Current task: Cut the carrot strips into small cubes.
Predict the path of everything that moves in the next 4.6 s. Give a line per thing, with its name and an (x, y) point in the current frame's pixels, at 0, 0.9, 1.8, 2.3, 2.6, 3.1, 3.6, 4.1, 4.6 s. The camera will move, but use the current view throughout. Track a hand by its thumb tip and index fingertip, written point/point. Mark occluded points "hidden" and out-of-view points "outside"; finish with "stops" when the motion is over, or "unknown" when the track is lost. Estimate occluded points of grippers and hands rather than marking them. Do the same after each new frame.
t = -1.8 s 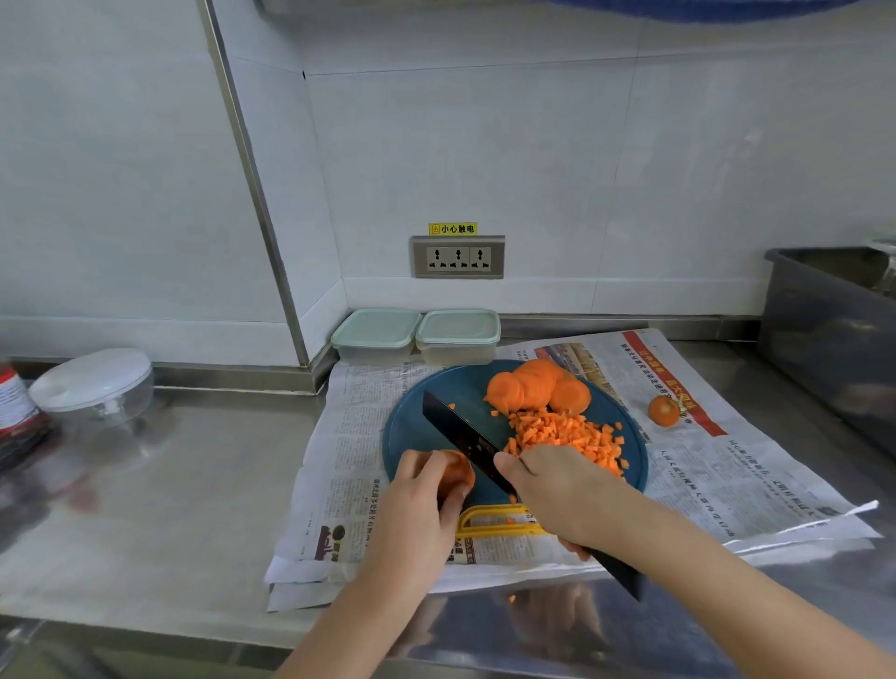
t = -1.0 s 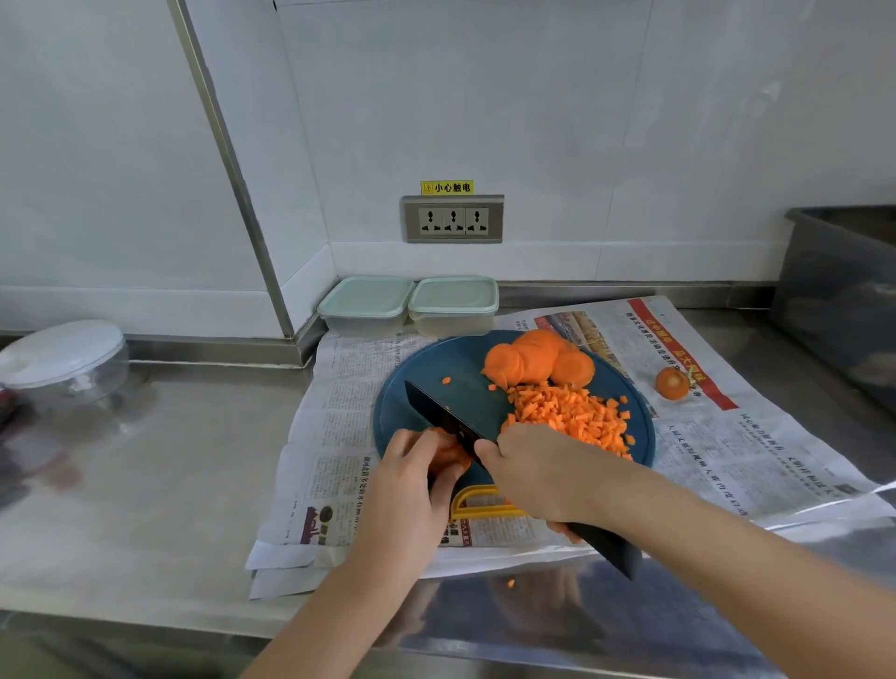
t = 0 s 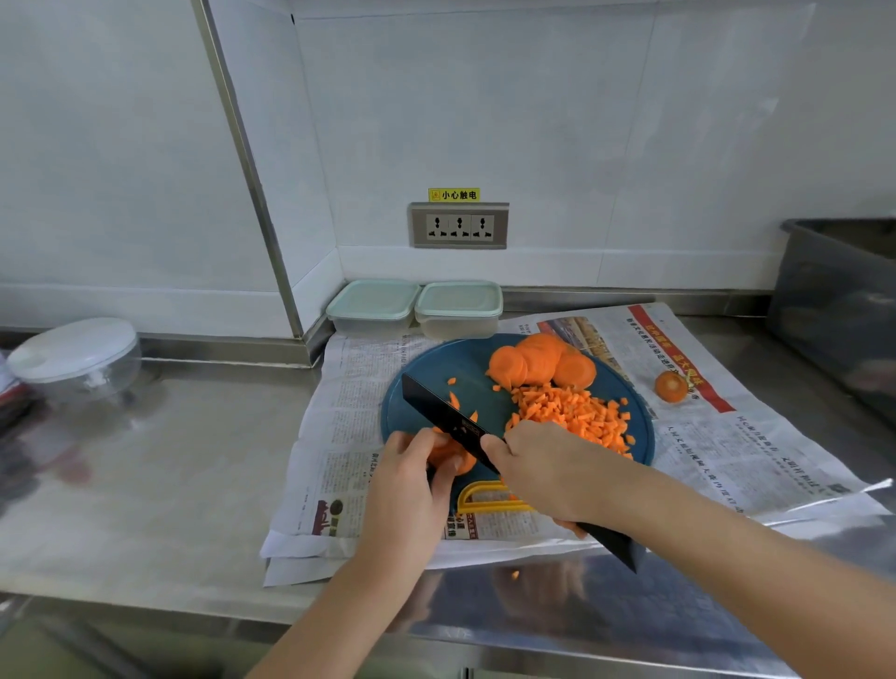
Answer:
black kitchen knife: (504, 461) (518, 462) (504, 463) (497, 463) (511, 464) (494, 472) (483, 472) (478, 473) (519, 436)
right hand: (490, 420)/(502, 461) (490, 425)/(528, 475) unknown

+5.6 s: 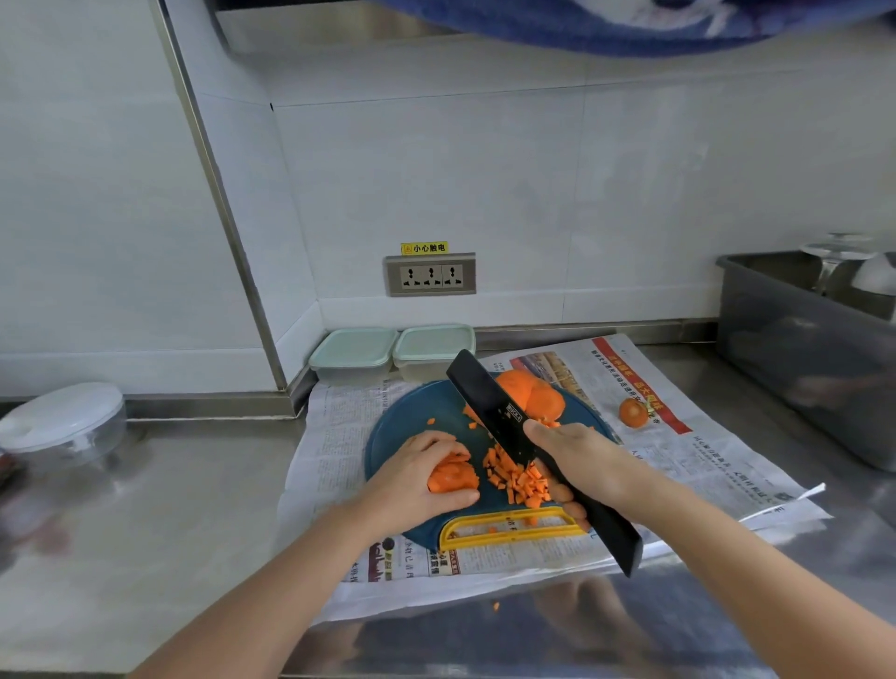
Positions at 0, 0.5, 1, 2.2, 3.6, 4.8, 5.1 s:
black kitchen knife: (535, 451) (526, 467) (497, 499) (458, 501) (456, 498) (492, 497) (498, 504)
bunch of carrot pieces: (452, 475) (440, 465) (430, 473) (434, 467) (436, 467) (437, 474) (438, 474)
left hand: (478, 494)/(474, 450) (460, 465)/(452, 447) (449, 476)/(427, 422) (436, 472)/(434, 451) (431, 472)/(420, 470) (435, 472)/(404, 460) (453, 468)/(403, 456)
right hand: (526, 425)/(545, 476) (517, 441)/(537, 493) (481, 497)/(493, 511) (443, 480)/(466, 523) (446, 483)/(446, 503) (485, 461)/(509, 519) (494, 471)/(510, 524)

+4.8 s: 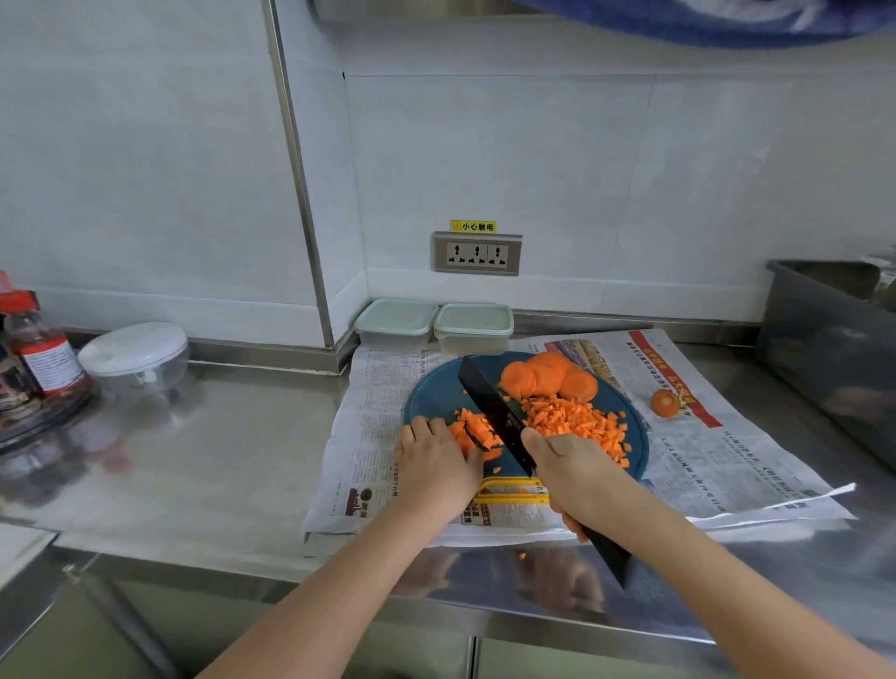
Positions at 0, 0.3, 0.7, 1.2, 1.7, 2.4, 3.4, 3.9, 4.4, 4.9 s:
black kitchen knife: (531, 458) (536, 465) (546, 469) (506, 471) (490, 462) (502, 452) (480, 462) (492, 466) (486, 473) (482, 465)
left hand: (473, 435)/(442, 422) (490, 433)/(442, 418) (492, 432)/(443, 413) (478, 459)/(447, 435) (466, 466)/(451, 476) (472, 454)/(431, 409) (462, 453)/(448, 437) (460, 455)/(441, 439) (455, 462)/(448, 465) (459, 463)/(444, 451)
right hand: (526, 425)/(545, 479) (534, 435)/(547, 483) (539, 439)/(554, 484) (506, 429)/(502, 477) (480, 452)/(498, 481) (493, 418)/(509, 461) (479, 436)/(480, 455) (491, 436)/(492, 469) (503, 454)/(488, 459) (475, 434)/(499, 479)

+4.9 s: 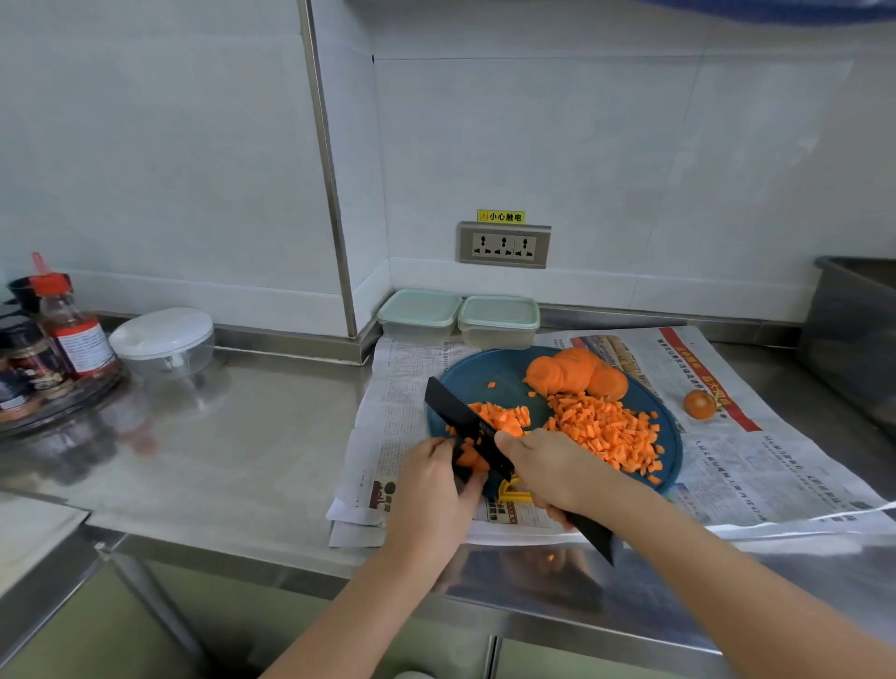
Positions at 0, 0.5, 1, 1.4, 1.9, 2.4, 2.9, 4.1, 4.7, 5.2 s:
black kitchen knife: (508, 462) (513, 481) (505, 467) (585, 415) (626, 398) (632, 398) (642, 361) (644, 367) stops
bunch of carrot pieces: (489, 430) (492, 431) (495, 431) (504, 437) (561, 423) (540, 421) stops
left hand: (483, 459)/(467, 446) (476, 459)/(464, 453) (476, 457)/(466, 457) (515, 483)/(463, 379) (578, 452)/(541, 375) (619, 409)/(623, 359) (539, 381)/(538, 369) (549, 394)/(590, 345) (554, 394)/(590, 360) (562, 390)/(568, 359)
right hand: (501, 430)/(526, 477) (507, 454)/(514, 493) (500, 450)/(510, 486) (575, 381)/(594, 437) (624, 365)/(639, 420) (627, 364)/(635, 415) (643, 331)/(639, 369) (651, 343)/(650, 384) (650, 344)/(645, 385) (646, 343)/(640, 387)

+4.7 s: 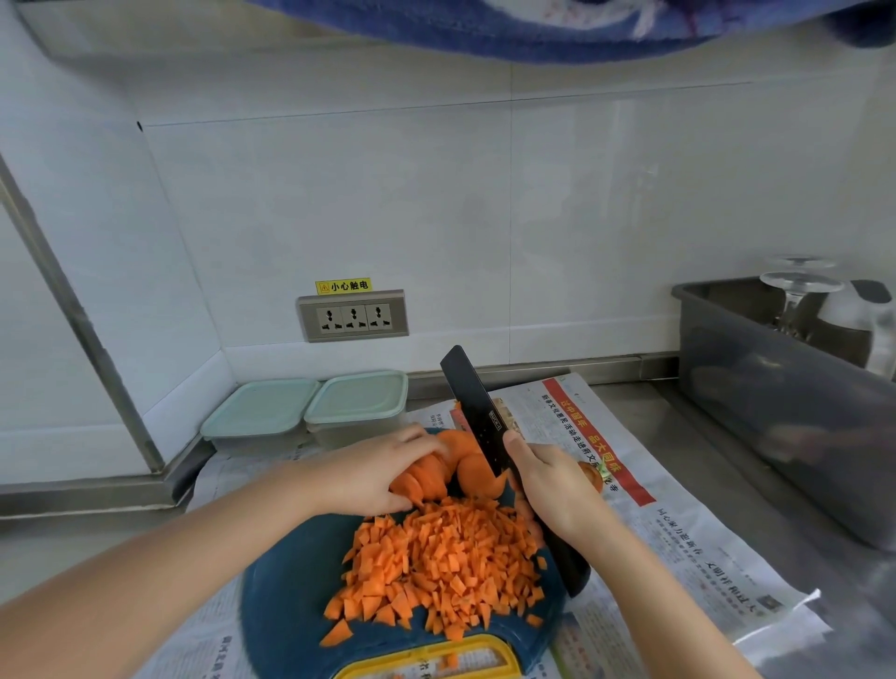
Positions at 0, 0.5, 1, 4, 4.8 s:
black kitchen knife: (505, 461) (500, 463) (459, 534) (364, 667) (383, 639)
stack of round carrot slices: (423, 477) (415, 471) (315, 464) (279, 611) (303, 594)
left hand: (417, 503)/(455, 450) (425, 498)/(432, 452) (335, 457)/(333, 447) (289, 533)/(297, 563) (310, 557)/(291, 532)
right hand: (508, 428)/(509, 484) (504, 429)/(504, 489) (454, 485)/(472, 568) (354, 621)/outside (367, 590)/(394, 673)

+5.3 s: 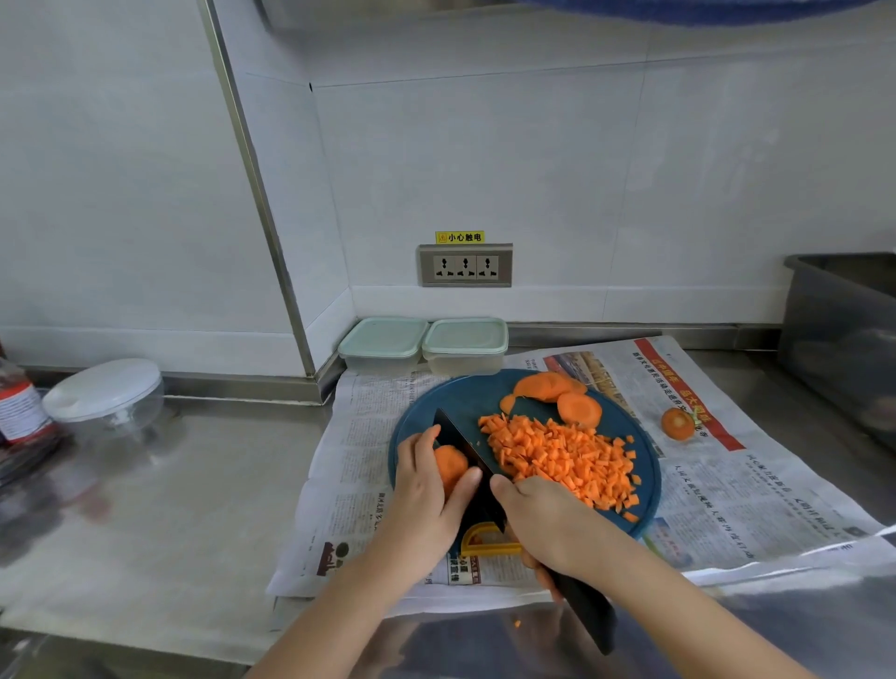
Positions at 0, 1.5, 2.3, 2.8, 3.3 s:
black kitchen knife: (504, 507) (501, 507) (515, 486) (516, 479) (489, 491)
left hand: (474, 465)/(441, 419) (465, 480)/(458, 439) (461, 474)/(455, 449) stops
right hand: (500, 472)/(513, 516) (495, 470)/(502, 516) (502, 451)/(524, 501) (494, 447)/(522, 496) (477, 462)/(493, 513)

